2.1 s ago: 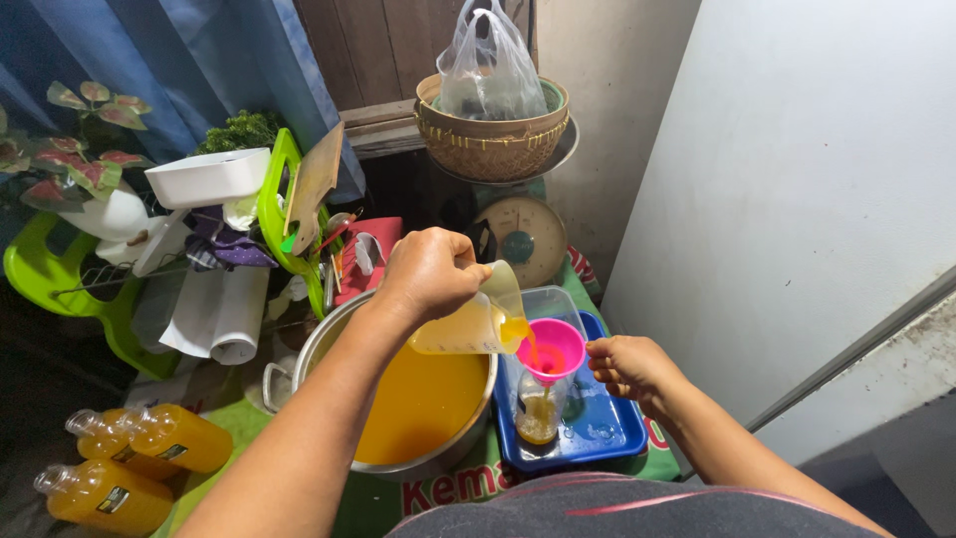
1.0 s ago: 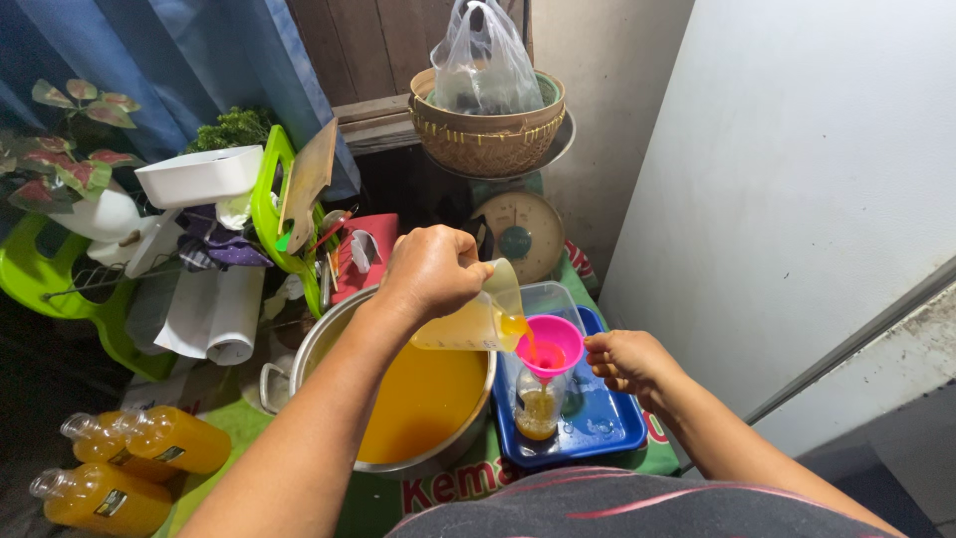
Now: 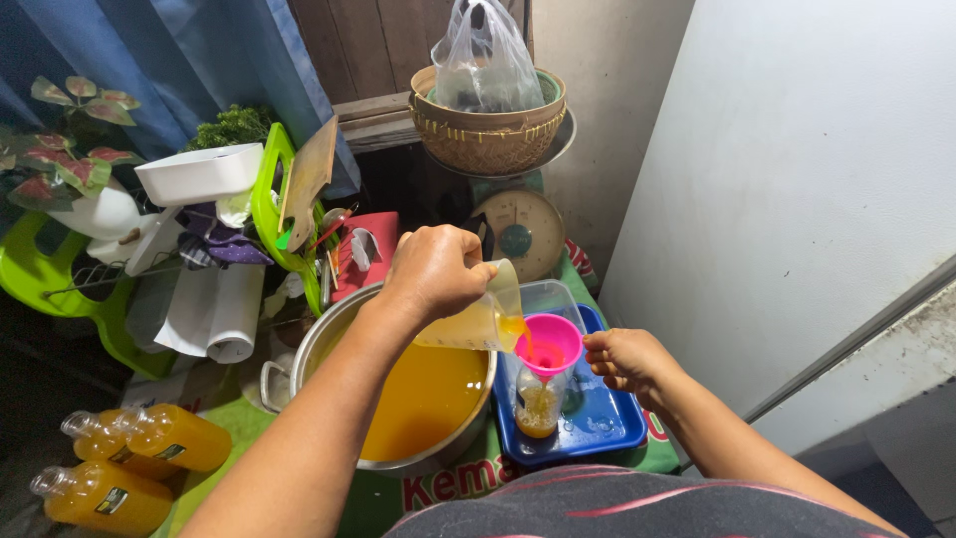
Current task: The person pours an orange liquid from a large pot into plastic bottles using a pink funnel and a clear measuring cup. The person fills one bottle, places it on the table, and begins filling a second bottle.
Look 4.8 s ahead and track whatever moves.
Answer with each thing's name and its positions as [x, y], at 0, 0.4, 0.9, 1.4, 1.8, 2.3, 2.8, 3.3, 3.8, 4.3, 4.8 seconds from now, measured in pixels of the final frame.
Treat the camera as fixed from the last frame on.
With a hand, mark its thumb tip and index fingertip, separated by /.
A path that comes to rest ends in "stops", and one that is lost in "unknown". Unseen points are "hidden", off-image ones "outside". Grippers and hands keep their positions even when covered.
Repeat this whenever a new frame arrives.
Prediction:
clear plastic measuring cup: [472, 315] [473, 316] [476, 317] [477, 320] [479, 321] [482, 324] [485, 325] [485, 325] [488, 326] stops
left hand: [491, 270]/[469, 273] [494, 271]/[471, 274] [496, 271]/[474, 274] [496, 273]/[475, 276] [498, 276]/[478, 279] [499, 279]/[481, 283] [501, 280]/[487, 282] [501, 280]/[486, 282] [504, 280]/[491, 285] [512, 286]/[503, 291] [527, 296]/[513, 300]

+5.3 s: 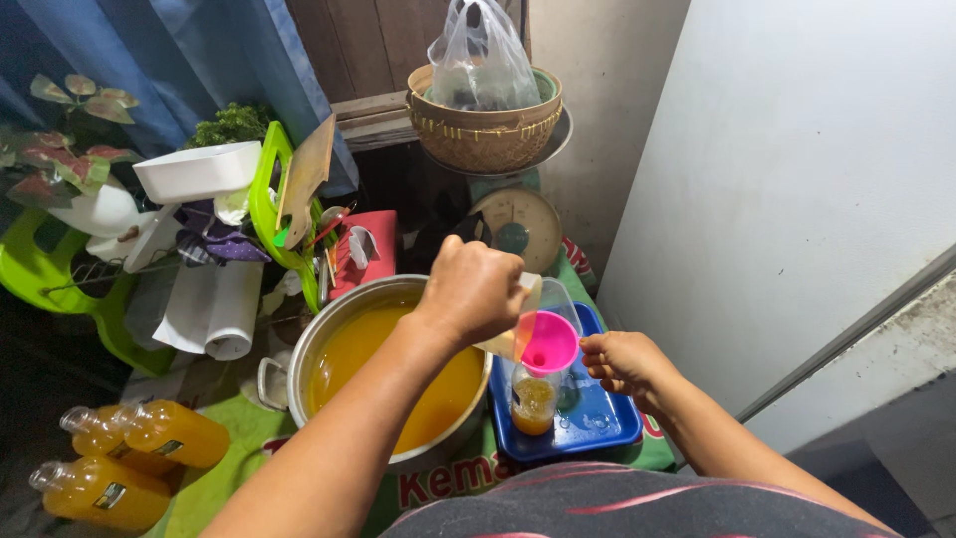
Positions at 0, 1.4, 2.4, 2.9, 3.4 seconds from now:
clear plastic measuring cup: [500, 324] [379, 401] [407, 333] [440, 306] [451, 300]
left hand: [520, 290]/[507, 295] [401, 391]/[395, 388] [396, 297]/[385, 300] [437, 258]/[427, 259] [458, 252]/[445, 254]

